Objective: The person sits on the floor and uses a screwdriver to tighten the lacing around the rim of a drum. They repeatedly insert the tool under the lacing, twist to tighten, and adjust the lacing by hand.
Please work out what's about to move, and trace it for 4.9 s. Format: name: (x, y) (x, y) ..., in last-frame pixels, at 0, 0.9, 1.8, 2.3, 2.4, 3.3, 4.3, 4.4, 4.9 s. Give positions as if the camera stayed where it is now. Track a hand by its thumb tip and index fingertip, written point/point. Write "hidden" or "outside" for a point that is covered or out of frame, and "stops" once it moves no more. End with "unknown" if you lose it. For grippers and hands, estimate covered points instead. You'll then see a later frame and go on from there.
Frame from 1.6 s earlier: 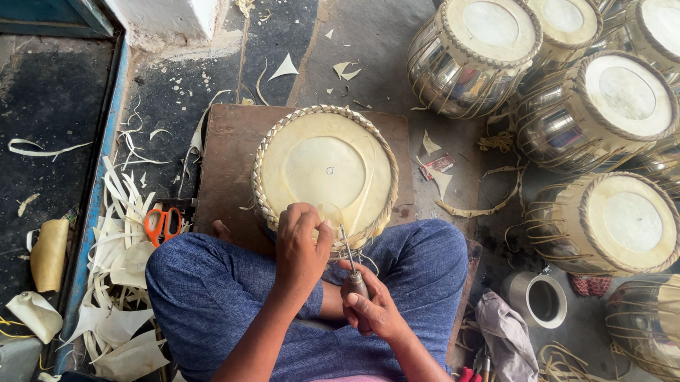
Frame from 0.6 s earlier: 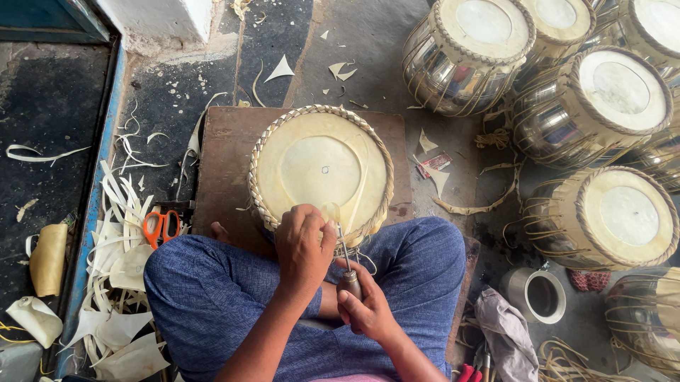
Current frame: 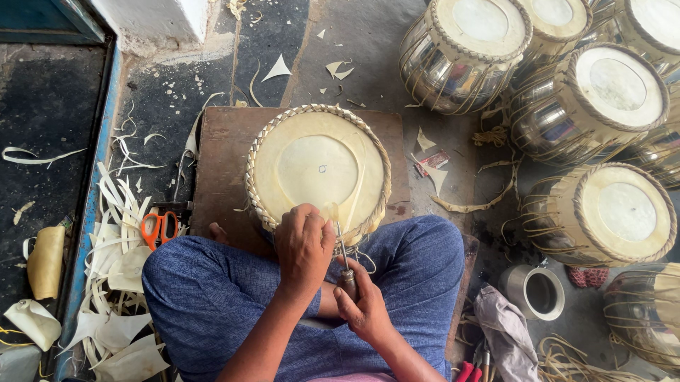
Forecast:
wooden-handled screwdriver: (346, 274) (367, 307) (357, 286) (357, 286) (357, 286) (398, 285) (356, 202) (354, 218) (382, 272)
pale rawhide lacing strip: (328, 213) (332, 220) (342, 245) (357, 260) (365, 257) (354, 260) stops
left hand: (329, 222)/(321, 223) (334, 233)/(324, 232) (336, 234)/(328, 233) (340, 245)/(328, 224) (339, 254)/(334, 226) (340, 250)/(334, 232) (338, 240)/(332, 232) stops
right hand: (337, 291)/(341, 258) (377, 328)/(368, 299) (352, 258)/(359, 252) (382, 265)/(389, 283) (406, 269)/(402, 281) (408, 307)/(413, 277) (385, 211)/(407, 190) (364, 244)/(394, 224) (394, 304)/(385, 265)

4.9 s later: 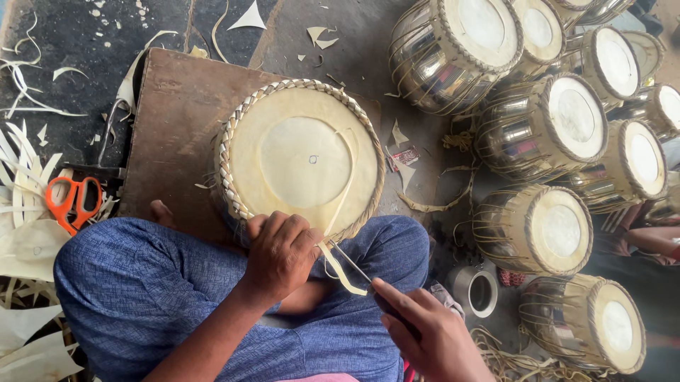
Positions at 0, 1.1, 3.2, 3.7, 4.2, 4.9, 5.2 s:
wooden-handled screwdriver: (377, 290) (357, 289) hidden hidden (325, 272) (323, 272) (322, 277)
pale rawhide lacing strip: (350, 183) (350, 183) hidden hidden (330, 202) (327, 201) (325, 207)
right hand: (386, 323)/(379, 281) (354, 311)/(362, 278) unknown

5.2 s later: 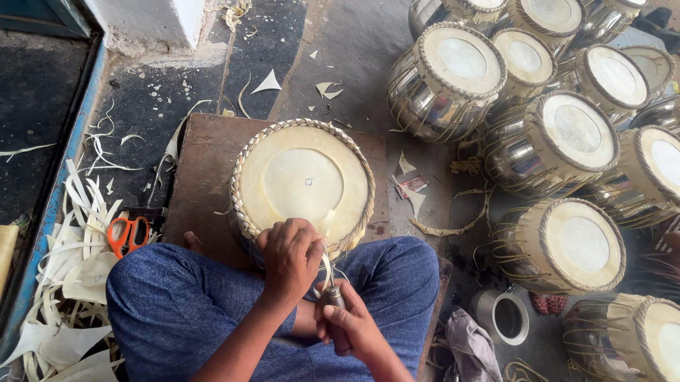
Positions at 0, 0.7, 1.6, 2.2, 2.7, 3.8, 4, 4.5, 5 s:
metal tabla drum with braided rim: (302, 193) (315, 194) (313, 191) (316, 195) (319, 200) (300, 193) (299, 201) (293, 199) (289, 195)
wooden-handled screwdriver: (333, 297) (320, 333) (322, 320) (322, 320) (322, 320) (317, 325) (347, 284) (346, 207) (333, 201)
pale rawhide lacing strip: (326, 272) (326, 272) (326, 272) (326, 272) (326, 272) (309, 208) (307, 166) (313, 96) (335, 114)
pale rawhide lacing strip: (323, 225) (330, 256) (330, 256) (346, 277) (334, 278) (303, 108) stops
left hand: (324, 240)/(317, 240) (310, 255)/(314, 248) (301, 259)/(312, 251) (303, 264)/(312, 248) (304, 266)/(314, 249) (294, 186)/(285, 173) (300, 168)/(288, 164) (303, 153)/(284, 161) (296, 151)/(285, 159)
right hand: (325, 307)/(319, 285) (335, 331)/(320, 328) (381, 295)/(376, 307) (360, 310)/(359, 316) (345, 295)/(336, 308) (325, 332)/(324, 316) (355, 301)/(346, 289) (348, 233)/(352, 200) (331, 224)/(339, 196)

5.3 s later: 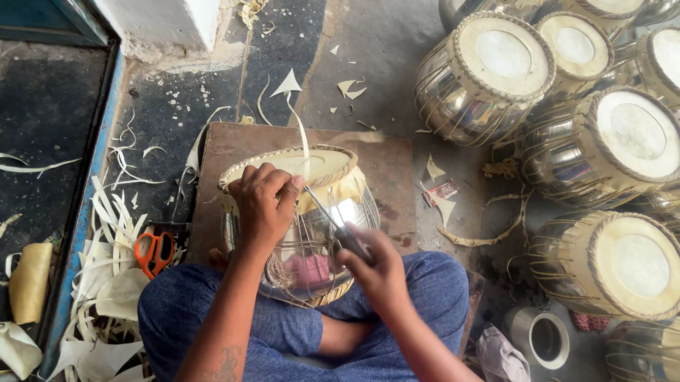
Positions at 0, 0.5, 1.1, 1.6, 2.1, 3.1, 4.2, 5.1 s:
metal tabla drum with braided rim: (301, 223) (308, 232) (305, 233) (309, 230) (306, 232) (298, 232) (298, 234) (300, 237)
wooden-handled screwdriver: (342, 232) (339, 237) (346, 276) (341, 307) (341, 307) (341, 307) (341, 307) (349, 301)
pale rawhide lacing strip: (356, 142) (382, 160) (382, 160) (348, 294) (341, 289) (293, 248) (297, 252) (293, 240)
left hand: (301, 178)/(291, 185) (314, 198)/(307, 201) (329, 242)/(320, 241) (319, 267)/(315, 257) (318, 260)/(317, 254) (319, 255)/(313, 250) (320, 255)/(315, 253) (330, 249)/(323, 234)
right hand: (342, 250)/(349, 225) (348, 254)/(341, 222) (340, 300)/(347, 279) (393, 267)/(371, 279) (369, 307)/(360, 304) (346, 253)/(344, 219) (336, 257)/(330, 245) (338, 305)/(335, 277)

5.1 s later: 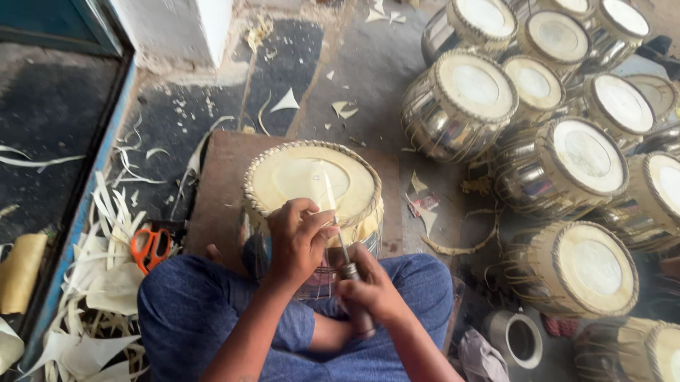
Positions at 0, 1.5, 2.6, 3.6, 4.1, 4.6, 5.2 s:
metal tabla drum with braided rim: (312, 214) (320, 197) (312, 194) (319, 201) (315, 208) (315, 213) (306, 227)
wooden-handled screwdriver: (351, 280) (329, 313) (413, 296) (376, 254) (355, 251) (351, 258) (343, 289)
pale rawhide lacing strip: (313, 207) (350, 241) (366, 236) (366, 236) hidden hidden hidden
pale rawhide lacing strip: (327, 189) (327, 189) (327, 189) (327, 189) (327, 189) (327, 189) (349, 274)
left hand: (339, 228)/(333, 213) (323, 205)/(332, 207) (319, 192)/(311, 187) (346, 215)/(325, 191) (348, 209)/(319, 194) (347, 223)/(325, 212) (320, 253)/(323, 249)
right hand: (339, 284)/(339, 258) (342, 268)/(357, 270) (418, 320)/(402, 291) (373, 276)/(383, 242) (355, 265)/(364, 239) (344, 284)/(354, 245) (390, 283)/(378, 274)

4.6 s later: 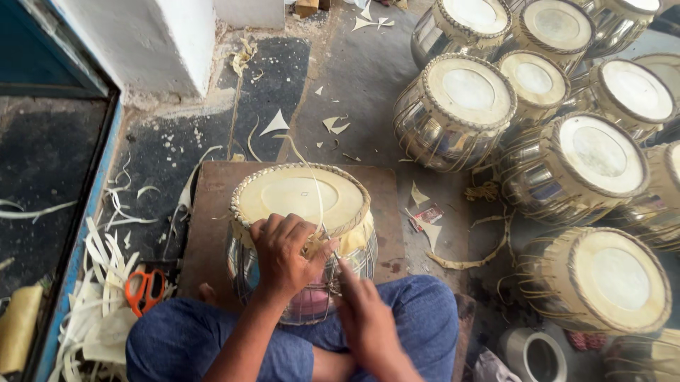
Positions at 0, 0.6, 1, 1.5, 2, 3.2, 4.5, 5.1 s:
metal tabla drum with braided rim: (303, 236) (294, 251) (304, 239) (305, 239) (287, 241) (287, 250) stops
wooden-handled screwdriver: (346, 276) (341, 309) stops
pale rawhide lacing strip: (314, 183) (342, 299) (349, 321) (325, 246) (292, 252) (289, 254) (288, 251) (299, 246)
left hand: (336, 242)/(313, 233) (311, 276)/(313, 272) (309, 275)/(311, 267) (311, 255)/(310, 253) (318, 262)/(309, 257) (307, 261)/(305, 259) (307, 258)/(303, 253) (312, 261)/(307, 256)
right hand: (342, 303)/(350, 262) (389, 298)/(378, 289) (370, 354)/(372, 336) (339, 253)/(343, 249) (325, 266)/(324, 240) (327, 263)/(319, 244) (325, 259)/(318, 245) (326, 262)/(328, 253)

